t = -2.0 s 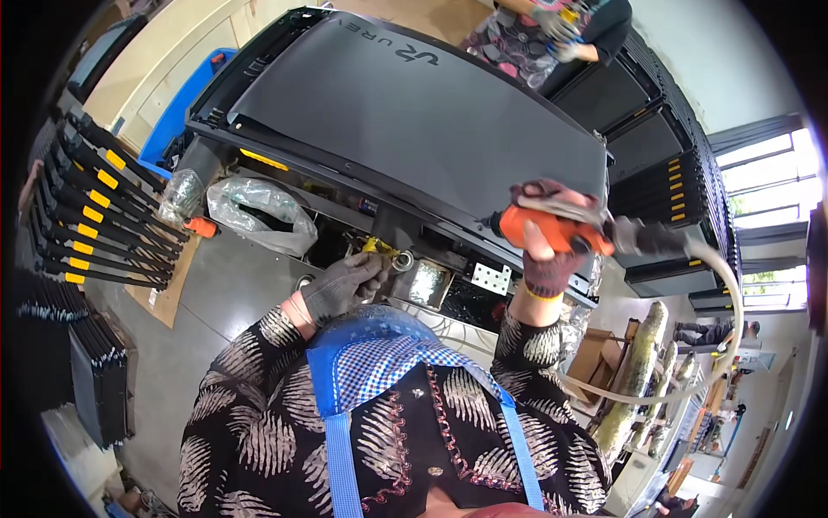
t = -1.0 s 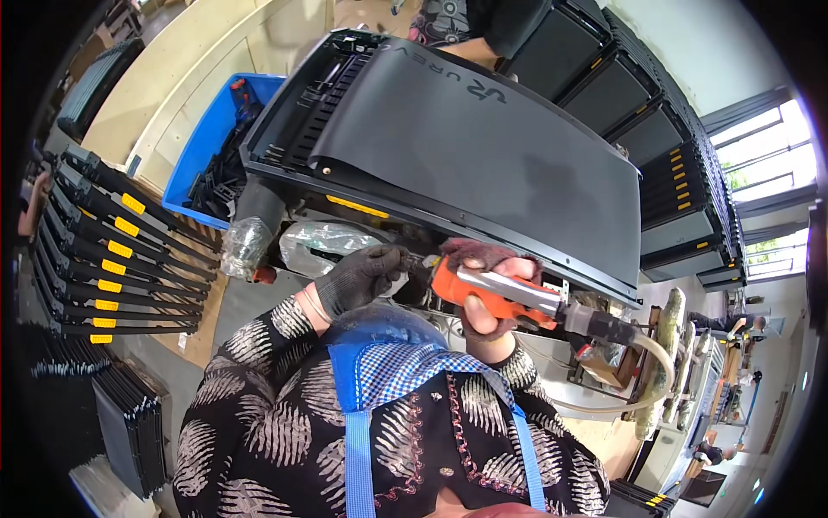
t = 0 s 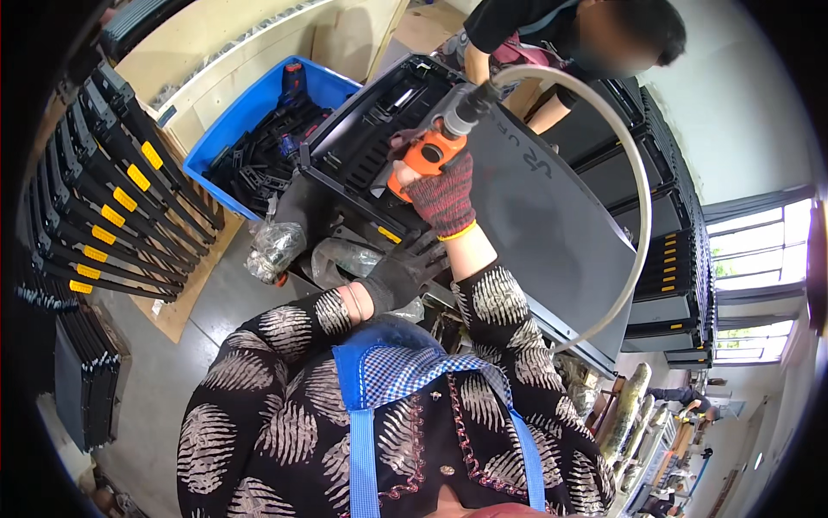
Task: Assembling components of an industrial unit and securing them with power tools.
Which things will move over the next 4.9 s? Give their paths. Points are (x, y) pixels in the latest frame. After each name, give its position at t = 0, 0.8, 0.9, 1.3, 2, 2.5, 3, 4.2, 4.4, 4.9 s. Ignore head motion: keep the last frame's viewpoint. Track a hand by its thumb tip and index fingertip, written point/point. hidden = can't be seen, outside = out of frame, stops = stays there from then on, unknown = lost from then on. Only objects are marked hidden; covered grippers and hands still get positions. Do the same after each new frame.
orange pneumatic screwdriver: (427, 153) (455, 190) (530, 251) (565, 375) (520, 387) (498, 391) stops
left hand: (432, 280)/(450, 257) (420, 289)/(449, 262) (421, 284)/(450, 256) (426, 277)/(454, 247) (446, 248)/(475, 238) (428, 217)/(457, 203) (504, 326)/(532, 316) outside outside outside
right hand: (397, 163)/(409, 139) (411, 190)/(430, 149) (494, 257)/(514, 221) (568, 368)/(575, 362) (493, 379)/(492, 381) (379, 418)/(384, 415) outside outside outside/(343, 517) (351, 504)/(337, 508)

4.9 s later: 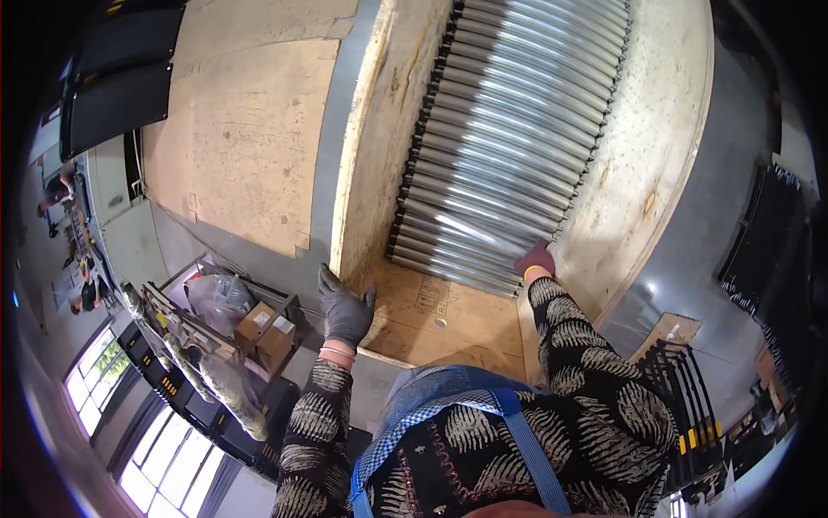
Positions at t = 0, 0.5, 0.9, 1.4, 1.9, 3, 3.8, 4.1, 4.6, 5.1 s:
silver metal roller: (468, 233) (434, 263) (398, 372) (243, 503) (230, 483) (315, 502) (392, 504) (392, 512) (400, 509) (389, 505)
left hand: (372, 287)/(319, 265) (359, 278)/(324, 250) (358, 388)/(336, 382) (378, 485)/(379, 493) (395, 495)/(403, 501) (410, 513)/(419, 512) (405, 516)/(415, 514) (401, 516)/(410, 515) (402, 510)/(407, 509) (389, 505)/(394, 506)
right hand: (523, 256)/(540, 233) (455, 302)/(460, 313) (412, 387)/(403, 387) (272, 475)/(264, 470) (258, 467)/(251, 467) (319, 485)/(317, 486) (373, 504)/(376, 508) (391, 511)/(397, 516) (397, 510)/(400, 511) (390, 508)/(392, 509)

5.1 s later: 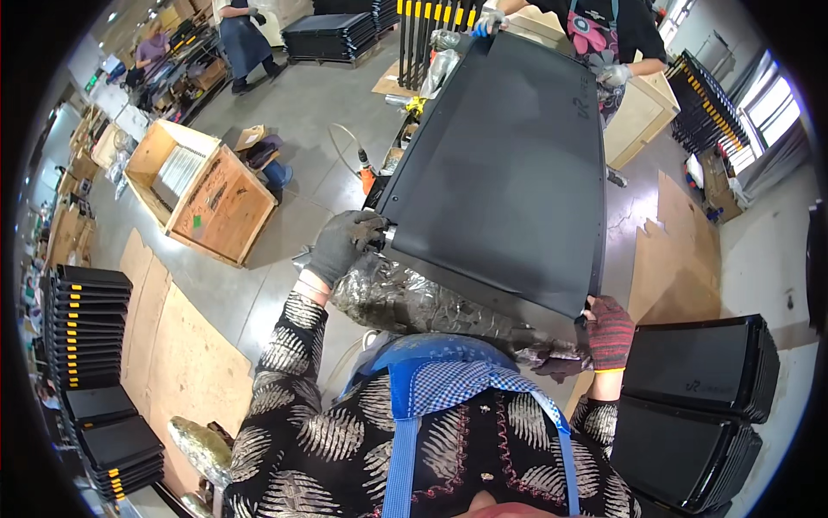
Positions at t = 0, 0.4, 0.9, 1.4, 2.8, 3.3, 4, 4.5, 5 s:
silver metal roller: (481, 275) (399, 239) (424, 258) (428, 268) (426, 296) (426, 293) (421, 283) (415, 277) (413, 276)
left hand: (376, 236)/(384, 224) (346, 231)/(354, 218) (331, 216)/(339, 202) (361, 219)/(370, 212) (404, 229)/(403, 227) (402, 229)/(401, 227) (393, 246)/(400, 239) (402, 244)/(399, 239) (395, 237)/(398, 231)
right hand: (592, 310)/(593, 302) (595, 314)/(597, 302) (593, 322)/(604, 311) (590, 322)/(601, 314) (599, 312)/(598, 324) (599, 312)/(596, 323) stops

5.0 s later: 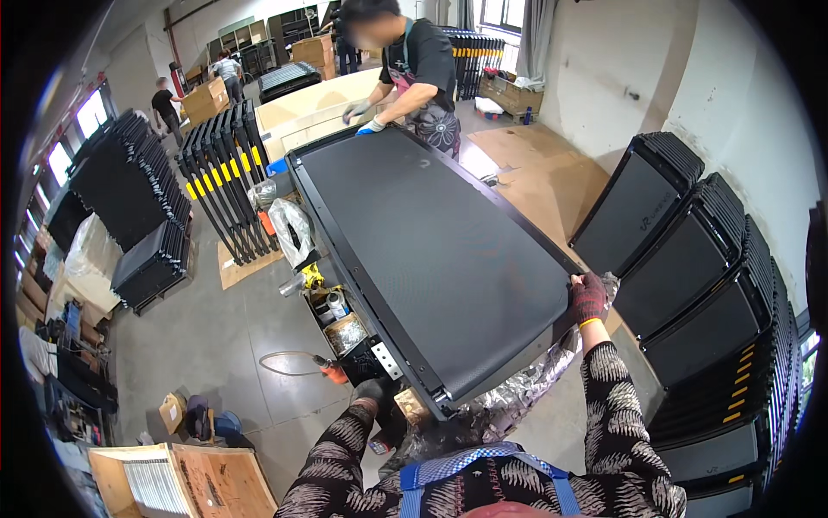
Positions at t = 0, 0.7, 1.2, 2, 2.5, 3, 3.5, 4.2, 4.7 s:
long black bolts: hidden hidden hidden hidden (336, 452) (328, 484) (334, 471) (359, 479) (357, 478)
left hand: (395, 389)/(389, 382) (359, 378)/(360, 367) (337, 455)/(332, 451) (374, 420)/(375, 410) (336, 460)/(334, 449) (334, 488)/(334, 476) (332, 476)/(341, 464) (365, 481)/(366, 470) (365, 481)/(367, 471)
right hand: (575, 276)/(580, 283) (574, 272)/(579, 277) (580, 273)/(586, 279) (561, 270)/(570, 259) (332, 353)/(320, 342) (323, 482)/(324, 475) (336, 453)/(328, 449) (349, 332)/(352, 327) (349, 331)/(352, 327)

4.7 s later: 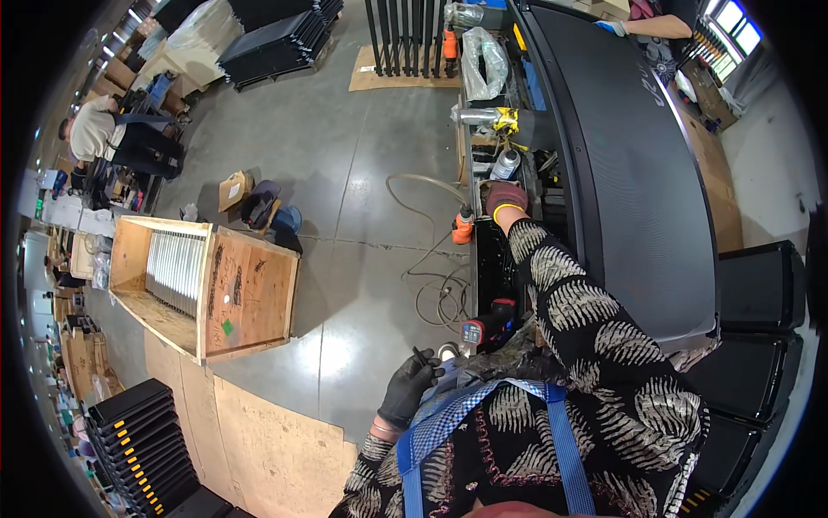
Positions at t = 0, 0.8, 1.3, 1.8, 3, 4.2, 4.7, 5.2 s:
blue and black cordless drill: (486, 325) (486, 325) (486, 325) hidden hidden (482, 295) (591, 291) (633, 401)
long black bolts: (420, 356) (419, 352) (443, 333) (485, 365) (494, 385) (397, 394) (451, 369) (621, 350)
left hand: (430, 365)/(432, 352) (424, 358)/(428, 345) (441, 350)/(432, 311) (485, 385)/(483, 339) (493, 404)/(493, 347) (378, 395)/(395, 386) (443, 369)/(459, 367) (617, 329)/(629, 337)
right hand: (492, 194)/(495, 191) (487, 180)/(492, 183) (467, 292)/(465, 295) (503, 368)/(499, 359) (501, 387)/(489, 378) (465, 293)/(468, 287) (588, 394)/(618, 307) (614, 423)/(637, 396)

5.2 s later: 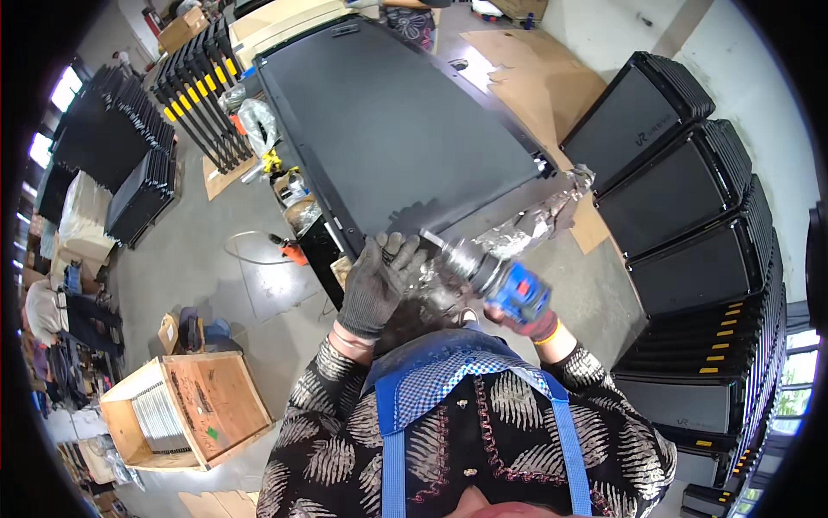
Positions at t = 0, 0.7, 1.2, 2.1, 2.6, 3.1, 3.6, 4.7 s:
blue and black cordless drill: (505, 285) (536, 277) (562, 267) (558, 239) (562, 239) (564, 232) (564, 230) (558, 238)
long black bolts: (389, 253) (481, 208) (543, 201) (531, 179) (531, 180) (537, 179) (537, 179) (528, 182)
left hand: (368, 240)/(385, 238) (467, 196)/(482, 195) (544, 200)/(544, 197) (522, 185)/(525, 168) (512, 183)/(519, 162) (517, 176)/(516, 158) (516, 178)/(519, 155) (518, 177)/(523, 152)
right hand: (486, 315)/(485, 278) (528, 295)/(530, 265) (561, 273)/(568, 244) (559, 261)/(564, 240) (562, 258)/(565, 245) (564, 252)/(565, 242) (562, 249)/(565, 231) (554, 250)/(556, 241)

